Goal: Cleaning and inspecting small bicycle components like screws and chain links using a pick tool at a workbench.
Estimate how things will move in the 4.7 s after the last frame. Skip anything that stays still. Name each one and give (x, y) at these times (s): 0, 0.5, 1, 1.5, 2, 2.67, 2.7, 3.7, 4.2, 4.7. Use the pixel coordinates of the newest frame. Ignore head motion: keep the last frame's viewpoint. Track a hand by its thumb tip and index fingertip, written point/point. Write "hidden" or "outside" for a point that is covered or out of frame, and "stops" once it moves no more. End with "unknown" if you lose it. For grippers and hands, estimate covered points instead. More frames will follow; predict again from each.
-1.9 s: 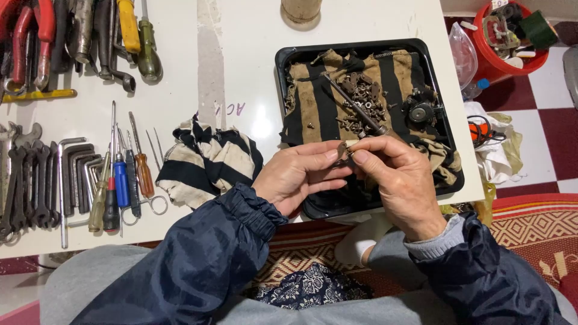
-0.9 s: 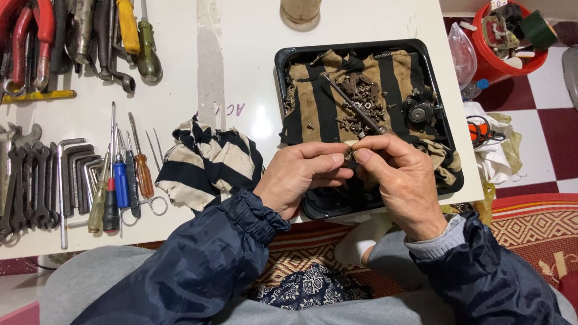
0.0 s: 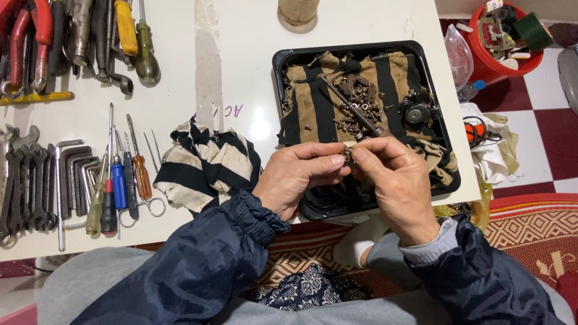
small metal bicycle part: (348, 157) (347, 155) (345, 154) (346, 153) (346, 154) (345, 154) (346, 153) (325, 138) (309, 128) (317, 136)
left hand: (345, 159)/(343, 145) (344, 160)/(338, 145) (345, 161)/(340, 145) (345, 159)/(340, 143) (344, 159)/(340, 144) (344, 159)/(340, 144) (343, 159)/(340, 143) (318, 135)/(321, 135) (305, 125)/(307, 120) (312, 133)/(313, 126)
right hand: (356, 148)/(356, 146) (354, 149)/(351, 145) (355, 151)/(351, 146) (354, 150)/(350, 146) (352, 154)/(354, 149) (353, 153)/(352, 147) (352, 152)/(352, 146) (386, 159)/(396, 134) (382, 151)/(391, 134) (344, 135)/(340, 136)

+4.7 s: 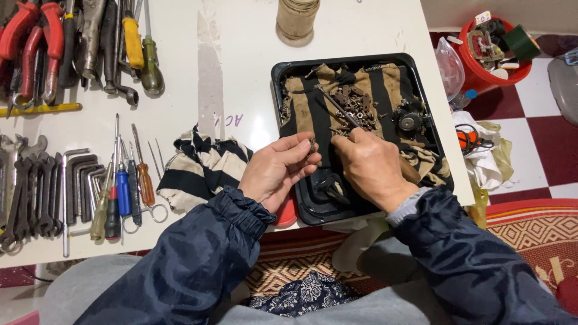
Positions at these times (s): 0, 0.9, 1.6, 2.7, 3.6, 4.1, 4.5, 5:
wooden-handled screwdriver: (359, 127) (359, 127) (359, 127) (374, 151) (364, 160) (363, 164) (366, 161) (369, 163)
small metal bicycle part: (313, 144) (323, 149) (328, 158) (276, 113) (282, 113) stops
left hand: (308, 142)/(309, 135) (318, 146)/(320, 139) (324, 158)/(330, 148) (267, 110)/(272, 102) (274, 112)/(279, 103) (286, 116)/(289, 103) (284, 111)/(286, 100) (281, 114)/(285, 106)
right hand: (340, 143)/(336, 144) (329, 151)/(324, 147) (330, 161)/(328, 155) (407, 182)/(403, 162) (397, 189)/(394, 171) (402, 188)/(384, 182) (406, 188)/(389, 180) (413, 186)/(391, 181)

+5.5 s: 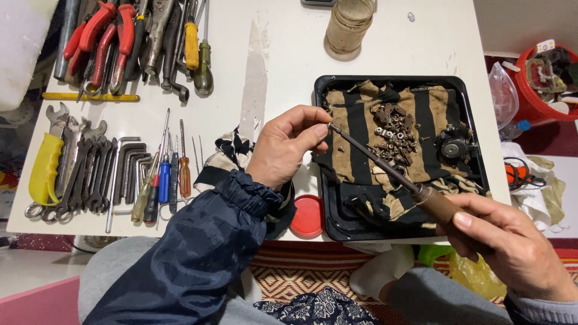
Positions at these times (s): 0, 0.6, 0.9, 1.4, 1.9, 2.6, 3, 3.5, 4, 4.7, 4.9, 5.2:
wooden-handled screwdriver: (411, 186) (411, 185) (411, 188) (404, 194) (410, 191) (407, 193) (406, 192) (402, 192) (401, 194) (404, 191) stops
left hand: (325, 129)/(330, 122) (324, 131)/(329, 124) (322, 135)/(330, 131) (324, 135)/(331, 121) (314, 121)/(319, 114) (318, 128)/(325, 120) (323, 130)/(330, 121) (315, 118)/(325, 115) (318, 115)/(330, 121) (317, 116)/(325, 129) (320, 120)/(329, 120) (320, 122)/(327, 120)
right hand: (458, 215)/(433, 212) (455, 217)/(440, 204) (457, 218)/(439, 204) (432, 228)/(423, 201) (439, 222)/(431, 200) (437, 224)/(425, 204) (436, 224)/(426, 204) (431, 223)/(421, 204) (431, 223)/(419, 205) (433, 221)/(423, 204) (433, 219)/(424, 203) (430, 225)/(431, 199)

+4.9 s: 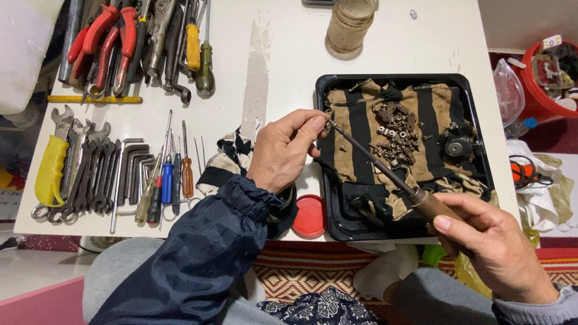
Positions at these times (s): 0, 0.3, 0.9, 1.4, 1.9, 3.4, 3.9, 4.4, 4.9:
left hand: (321, 120)/(330, 120) (321, 123)/(328, 120) (325, 130)/(330, 121) (321, 126)/(325, 120) (324, 130)/(329, 121) stops
right hand: (436, 220)/(427, 203) (433, 225)/(434, 199) (455, 215)/(440, 211) (431, 222)/(450, 199) (455, 213)/(438, 205) (428, 227)/(437, 205) (431, 229)/(427, 212) (429, 230)/(435, 208) (424, 244)/(434, 226)

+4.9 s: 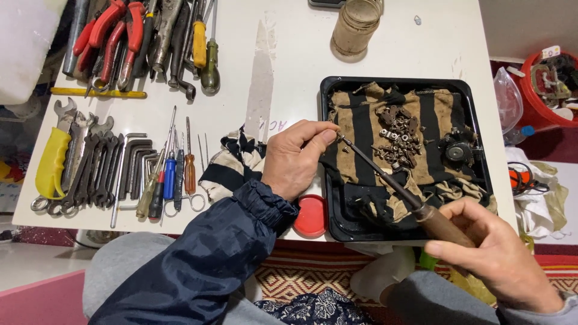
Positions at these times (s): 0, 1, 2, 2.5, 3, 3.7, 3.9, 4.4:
wooden-handled screwdriver: (415, 202) (413, 193) (412, 191) (410, 191) (409, 192) (414, 191) (417, 191) (415, 200)
right hand: (426, 247)/(436, 229) (428, 221)/(443, 198) (422, 222)/(434, 199) (420, 223)/(434, 199) (419, 223)/(432, 200) (424, 221)/(438, 198) (429, 223)/(442, 196) (432, 238)/(437, 224)

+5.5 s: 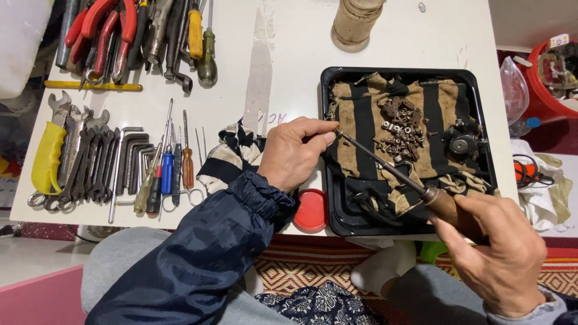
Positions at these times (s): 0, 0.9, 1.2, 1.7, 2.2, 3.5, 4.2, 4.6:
wooden-handled screwdriver: (419, 189) (414, 199) (414, 203) (411, 200) (414, 201) (414, 209) (418, 212) (411, 209)
right hand: (438, 218)/(458, 201) (434, 229)/(423, 223) (444, 224)/(417, 234) (425, 236)/(429, 208) (423, 243)/(427, 219) (419, 248)/(434, 243) (440, 237)/(438, 246) (413, 246)/(426, 235)

